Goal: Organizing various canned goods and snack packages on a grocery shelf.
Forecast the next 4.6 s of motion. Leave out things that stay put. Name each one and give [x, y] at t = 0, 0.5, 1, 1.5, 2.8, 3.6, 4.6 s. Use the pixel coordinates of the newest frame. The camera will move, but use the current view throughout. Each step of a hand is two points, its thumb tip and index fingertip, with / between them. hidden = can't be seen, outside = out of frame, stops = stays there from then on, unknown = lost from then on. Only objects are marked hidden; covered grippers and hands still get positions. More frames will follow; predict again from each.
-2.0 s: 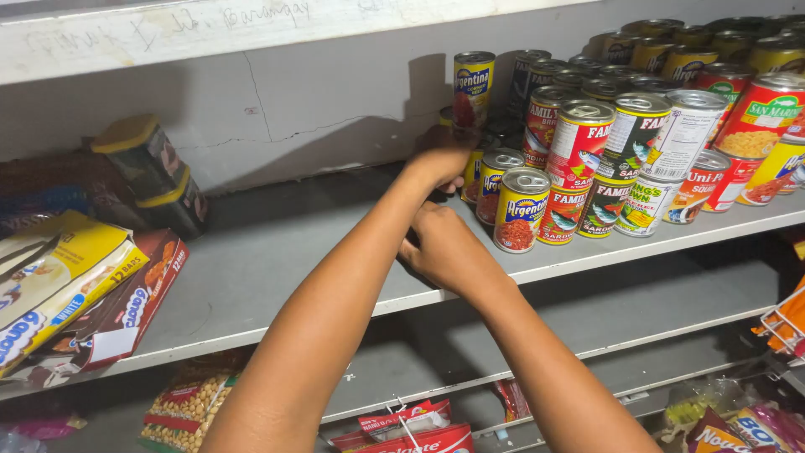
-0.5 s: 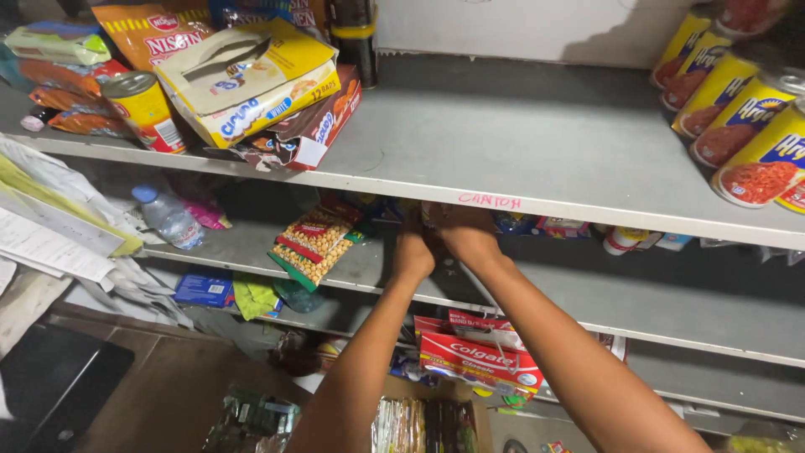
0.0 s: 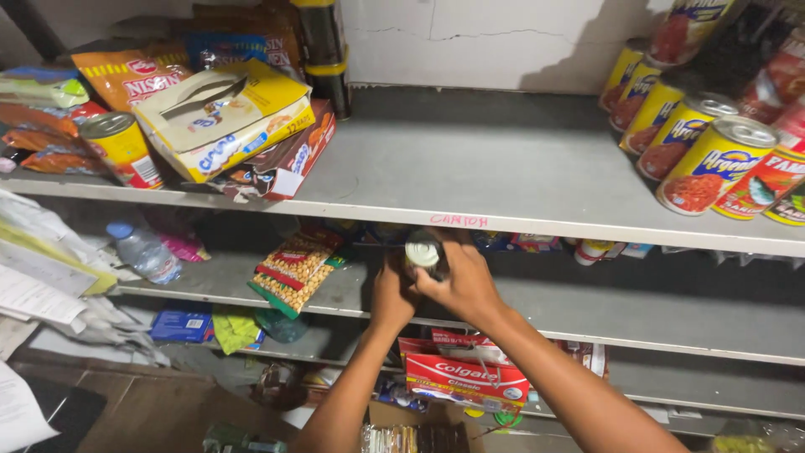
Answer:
yellow Argentina corned beef can: [425, 257] [592, 253] [683, 63] [696, 58] [690, 53] hidden [704, 50]
yellow Argentina corned beef can: hidden [443, 324] [469, 352] [463, 355] [504, 317] [703, 66] [734, 72]
left hand: [421, 277]/[406, 249] [465, 344]/[437, 301] [491, 373]/[469, 323] [485, 371]/[464, 325] [535, 350]/[508, 281] [763, 93]/[720, 52] [695, 113]/[694, 101]
right hand: [419, 273]/[430, 234] [632, 267]/[610, 195] [694, 50]/[735, 1] [703, 47]/[744, 1] [718, 24]/outside [751, 61]/[768, 17] [779, 47]/[803, 15]

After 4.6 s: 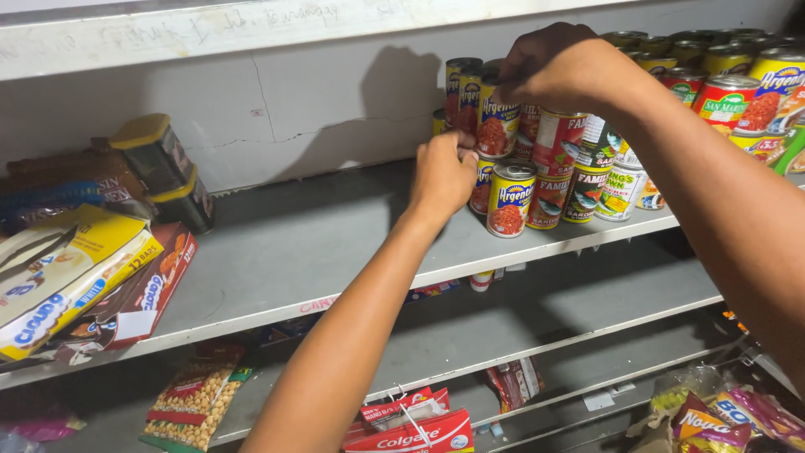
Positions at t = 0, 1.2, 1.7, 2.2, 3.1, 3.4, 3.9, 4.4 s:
yellow Argentina corned beef can: [332, 325] [332, 325] [335, 323] [379, 339] [531, 141] stops
left hand: [475, 153]/[473, 144] [348, 370]/[344, 355] [334, 340]/[312, 307] [384, 361]/[363, 334] [409, 357]/[388, 336] stops
right hand: [500, 102]/[508, 79] [368, 358]/[362, 345] [328, 335]/[340, 326] [382, 345]/[393, 312] [541, 129]/[557, 105] [531, 119]/[552, 95] stops

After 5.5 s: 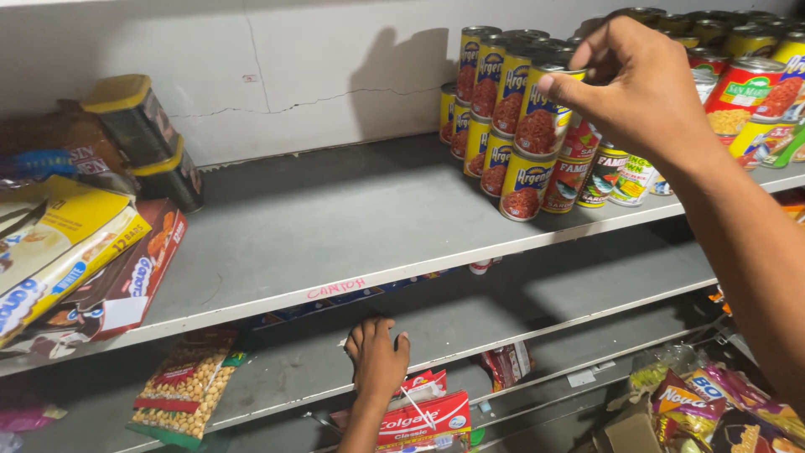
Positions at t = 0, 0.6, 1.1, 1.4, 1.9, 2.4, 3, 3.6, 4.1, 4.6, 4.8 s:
black rectangular tin with yellow lid: [131, 120] [131, 120] [131, 120] [131, 120] [109, 99] [115, 101] [255, 143] [307, 142] [341, 130] [404, 117] [413, 112]
left hand: [404, 336]/[389, 322] [401, 337]/[387, 322] [403, 330]/[403, 324] [332, 269]/[332, 266] [199, 123]/[85, 92] [150, 116]/[71, 89] [258, 111]/[214, 109] [308, 164]/[270, 128] [344, 150]/[311, 127] [392, 132]/[369, 104] [409, 137]/[379, 110]
right hand: [548, 85]/[585, 71] [537, 90]/[575, 68] [506, 119]/[536, 94] [309, 163]/[320, 137] [211, 124]/[195, 102] [234, 143]/[239, 122] [247, 169]/[276, 133] [330, 159]/[334, 142] [376, 187]/[373, 183] [400, 179]/[406, 172] [402, 176]/[404, 167]

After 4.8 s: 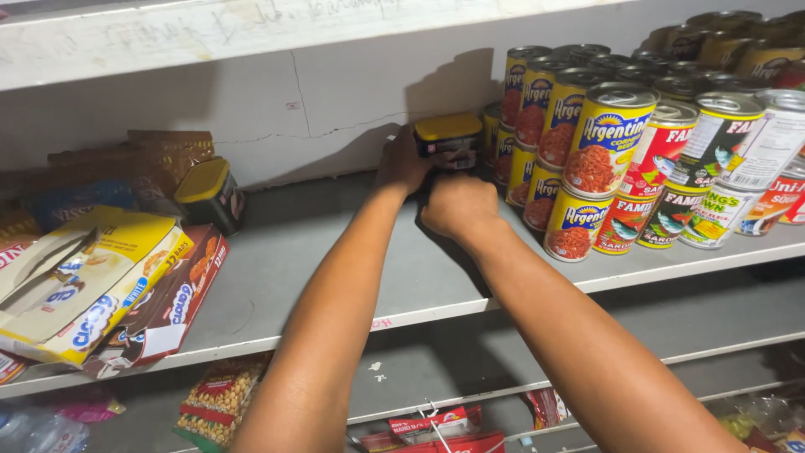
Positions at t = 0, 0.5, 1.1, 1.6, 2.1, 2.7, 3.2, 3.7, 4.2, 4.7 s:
black rectangular tin with yellow lid: [210, 195] [210, 195] [191, 193] [298, 181] [412, 179] [448, 165] [454, 162] [455, 157] stops
left hand: [448, 161]/[417, 133] [449, 162]/[417, 136] [229, 186]/[210, 183] [292, 190]/[264, 160] [398, 190]/[364, 158] [443, 178]/[414, 168] [448, 181]/[421, 168] [441, 178]/[420, 162] stops
right hand: [437, 206]/[440, 195] [430, 209]/[440, 194] [428, 214]/[439, 203] [416, 200]/[424, 193] [434, 186]/[434, 182] [459, 183]/[474, 174] [456, 187]/[469, 186] [450, 190]/[485, 164] [452, 191]/[480, 166] [460, 188]/[488, 162]

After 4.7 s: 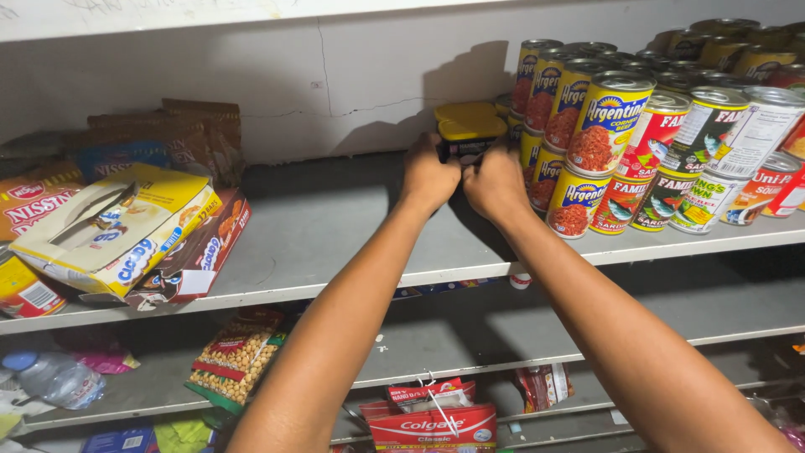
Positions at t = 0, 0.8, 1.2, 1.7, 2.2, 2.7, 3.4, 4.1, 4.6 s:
yellow and white Cloud 9 box: [118, 226] [118, 226] [118, 226] [128, 211] [126, 212] [186, 182] [366, 187] [399, 169] [401, 163]
left hand: [452, 155]/[439, 139] [459, 161]/[451, 147] [413, 172]/[400, 165] [111, 218]/[63, 197] [87, 226]/[49, 225] [118, 183]/[97, 165] [316, 159]/[285, 148] [385, 189]/[381, 171] [382, 183]/[382, 170]
right hand: [471, 167]/[499, 143] [466, 167]/[495, 148] [423, 170]/[436, 140] [209, 191]/[218, 162] [205, 185]/[214, 178] [267, 165]/[269, 168] [423, 169]/[430, 181] [437, 183]/[443, 174] [439, 176]/[447, 165]

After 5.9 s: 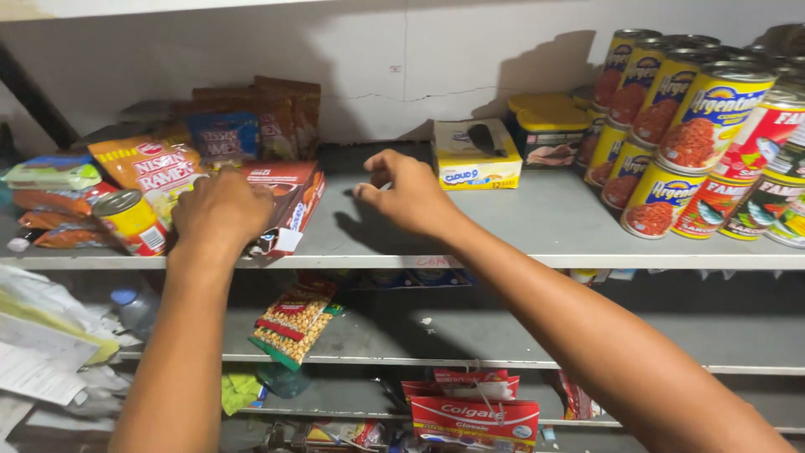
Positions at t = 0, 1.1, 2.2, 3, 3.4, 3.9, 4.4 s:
brown Cloud 9 box: [277, 204] [336, 195] [425, 137] [469, 127] [474, 134] stops
left hand: [265, 186]/[228, 178] [298, 198]/[287, 185] [387, 151]/[374, 138] [433, 127]/[426, 123] [443, 133]/[437, 133] [456, 170]/[431, 131] [453, 159]/[430, 127]
right hand: [359, 190]/[371, 165] [372, 192]/[369, 187] [476, 146]/[473, 138] [518, 126]/[509, 126] [529, 127]/[517, 137] [506, 166]/[520, 132] [502, 167]/[521, 138]

